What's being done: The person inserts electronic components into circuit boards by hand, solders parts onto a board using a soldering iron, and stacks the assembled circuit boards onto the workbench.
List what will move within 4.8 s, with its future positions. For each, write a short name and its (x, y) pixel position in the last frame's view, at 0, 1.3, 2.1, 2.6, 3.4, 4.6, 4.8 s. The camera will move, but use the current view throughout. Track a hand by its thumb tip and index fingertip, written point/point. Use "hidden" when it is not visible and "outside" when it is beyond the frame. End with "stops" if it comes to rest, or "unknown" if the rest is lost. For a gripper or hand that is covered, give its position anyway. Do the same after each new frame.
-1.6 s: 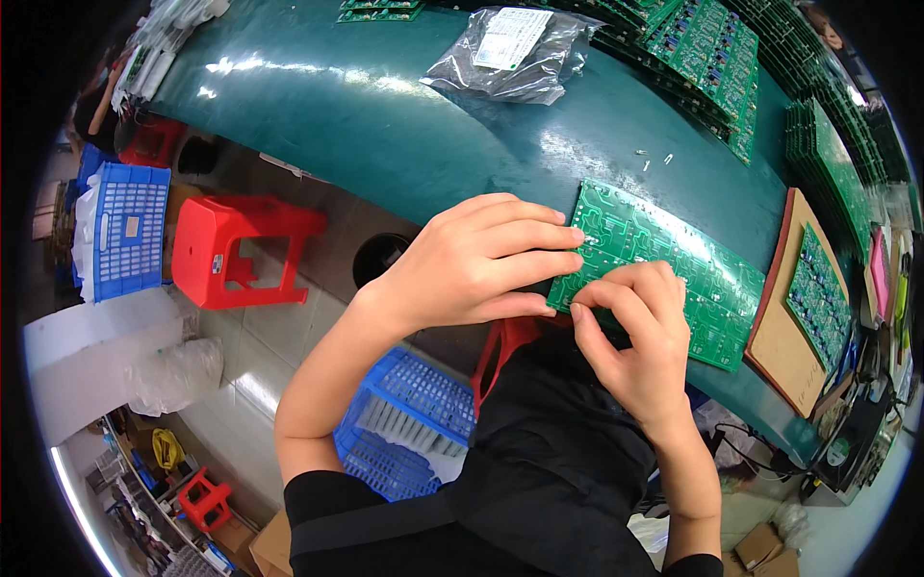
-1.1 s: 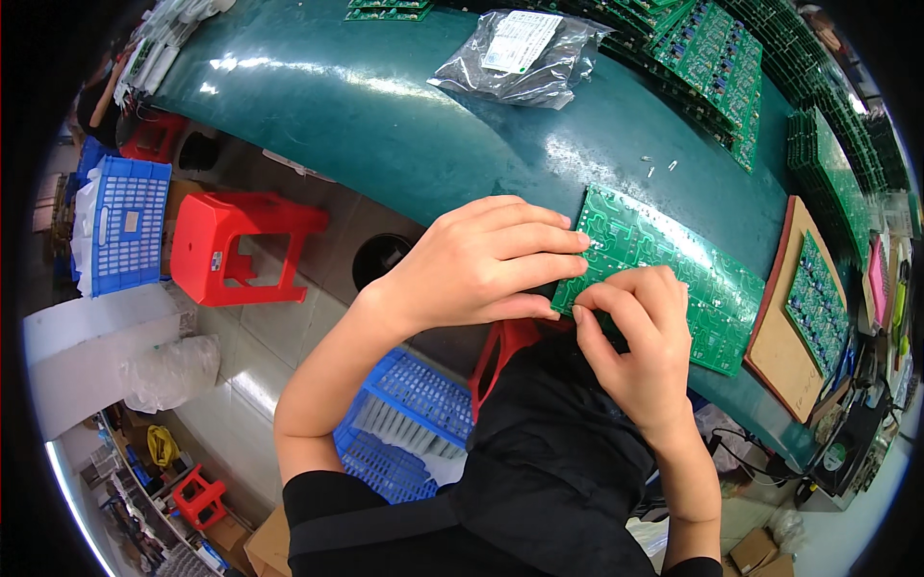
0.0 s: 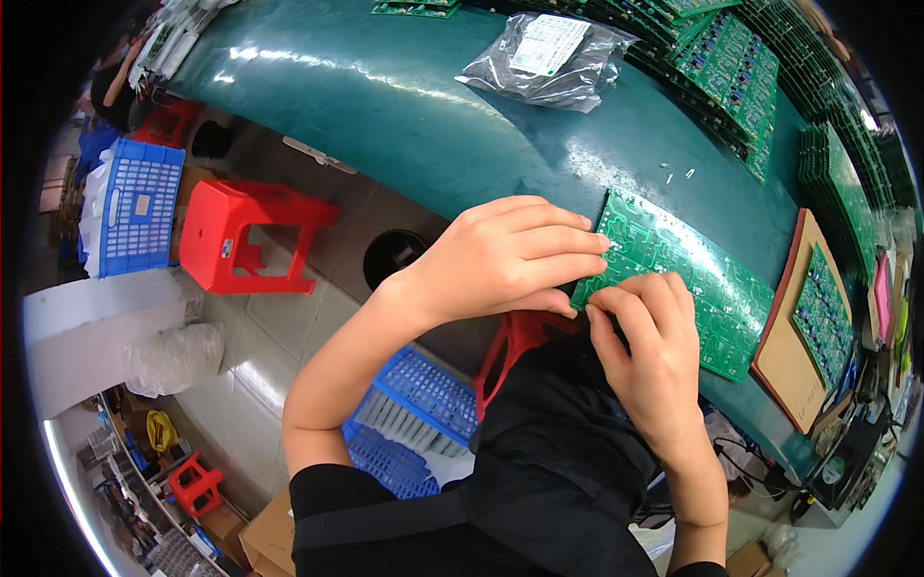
small metal component: (690, 173) (639, 324) (632, 321) (635, 323) hidden hidden hidden
small metal component: (670, 179) (670, 179) (670, 179) (670, 179) (670, 179) (734, 300) (707, 339)
right hand: (597, 312)/(603, 299) (640, 329)/(653, 325) (634, 328)/(646, 322) (639, 342)/(645, 327) (645, 336)/(655, 337) (732, 301)/(731, 289) (706, 342)/(717, 337)

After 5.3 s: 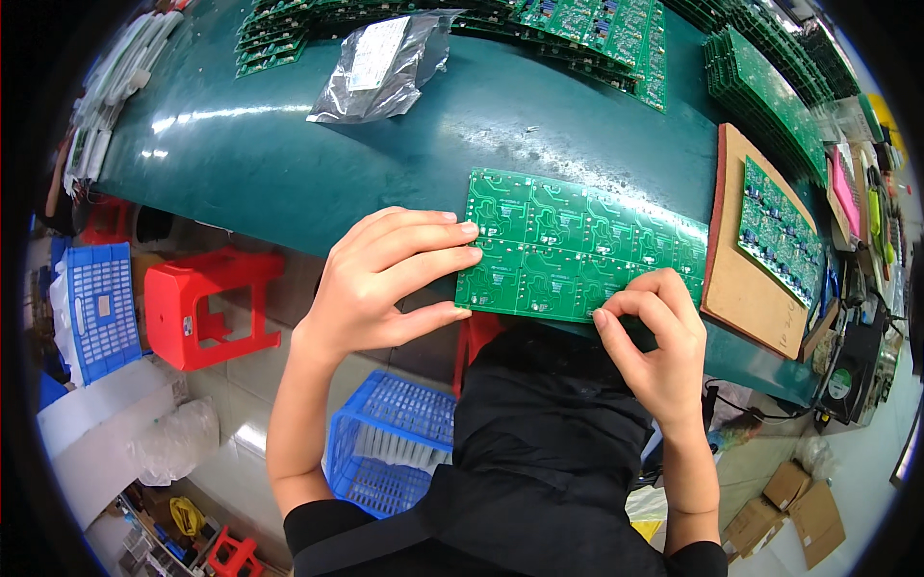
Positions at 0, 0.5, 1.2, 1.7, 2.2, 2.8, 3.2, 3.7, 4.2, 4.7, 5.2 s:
small metal component: (530, 130) (530, 130) (530, 130) (530, 130) (530, 130) (530, 130) (536, 129) (652, 326) (640, 319) (640, 321) hidden
right hand: (601, 318)/(616, 313) (603, 319)/(616, 314) (603, 327)/(610, 313) (603, 322)/(607, 310) (605, 323)/(607, 309) (621, 259)/(621, 243) (550, 130)/(554, 122) (657, 328)/(665, 319) (641, 328)/(651, 320) stops

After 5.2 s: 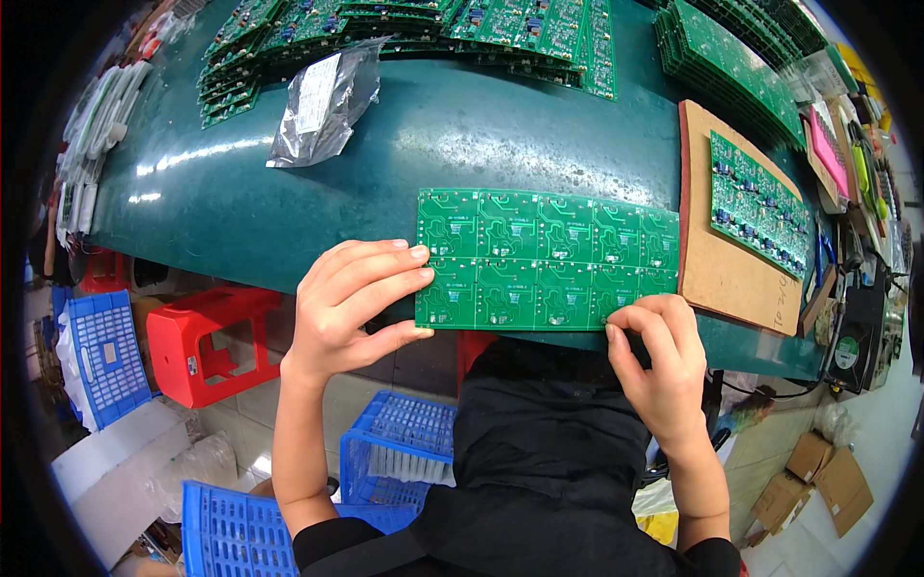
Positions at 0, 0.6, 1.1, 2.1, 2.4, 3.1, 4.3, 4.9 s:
gray plastic bag with white label: (323, 107) (323, 107) (330, 67) (278, 145) (284, 139) (227, 142) outside hidden
left hand: (428, 331)/(423, 270) (414, 327)/(414, 274) (353, 107)/(351, 86) (284, 152)/(281, 137) (281, 146)/(273, 139) (202, 155)/(205, 154) outside outside
right hand: (615, 331)/(623, 321) (635, 333)/(640, 309) (731, 333)/(736, 325) (728, 338)/(737, 333) (718, 334)/(728, 329) (728, 336)/(738, 331) (720, 357)/(724, 348) (736, 350)/(741, 341)

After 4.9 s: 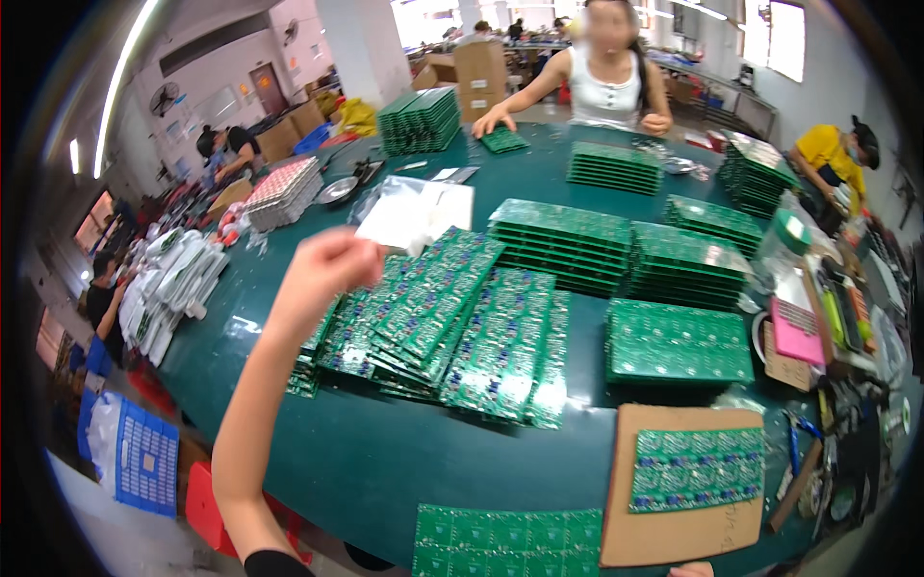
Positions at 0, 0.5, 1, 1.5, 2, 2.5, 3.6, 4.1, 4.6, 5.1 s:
green circuit board panel: (508, 548) (508, 548) (508, 548) (508, 548) (507, 541) (506, 540) (512, 547) (501, 541) (488, 517) (684, 326)
small metal component: hidden outside outside (594, 573) (582, 570) (578, 572) hidden hidden hidden hidden
left hand: (372, 250)/(378, 255) outside outside outside outside/(544, 558) outside/(543, 557) (493, 575)/(497, 555) (397, 536)/(393, 510) (369, 511)/(358, 478) (593, 319)/(591, 291)
right hand: (677, 574)/(677, 569) outside outside outside/(602, 575) (588, 573)/(590, 571) (585, 573)/(586, 570) outside/(617, 568) (585, 576)/(592, 566) (598, 552)/(606, 544) (753, 371)/(755, 358)

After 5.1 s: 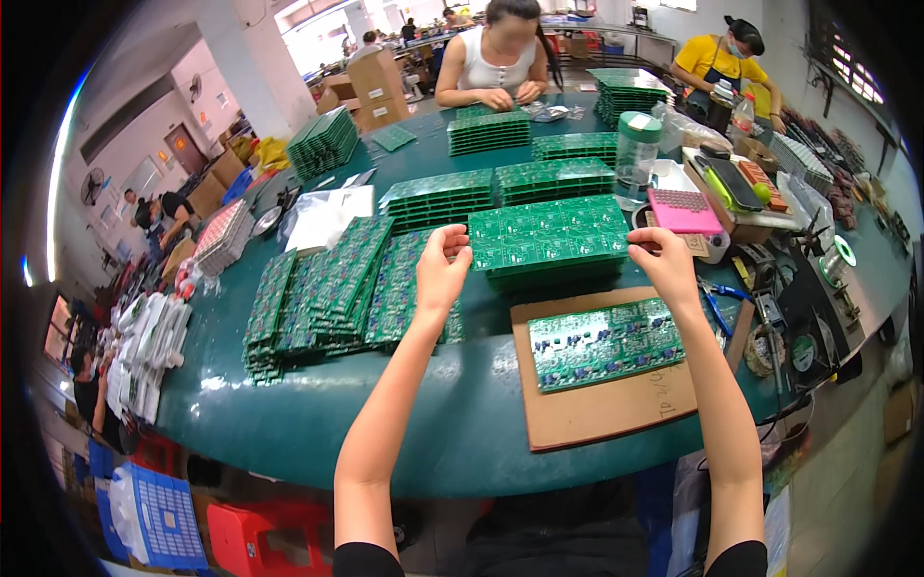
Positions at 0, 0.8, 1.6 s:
left hand: (466, 249)/(460, 229) (470, 253)/(462, 236) (515, 389)/(510, 370)
right hand: (630, 250)/(630, 239) (639, 255)/(638, 241) (690, 374)/(684, 355)

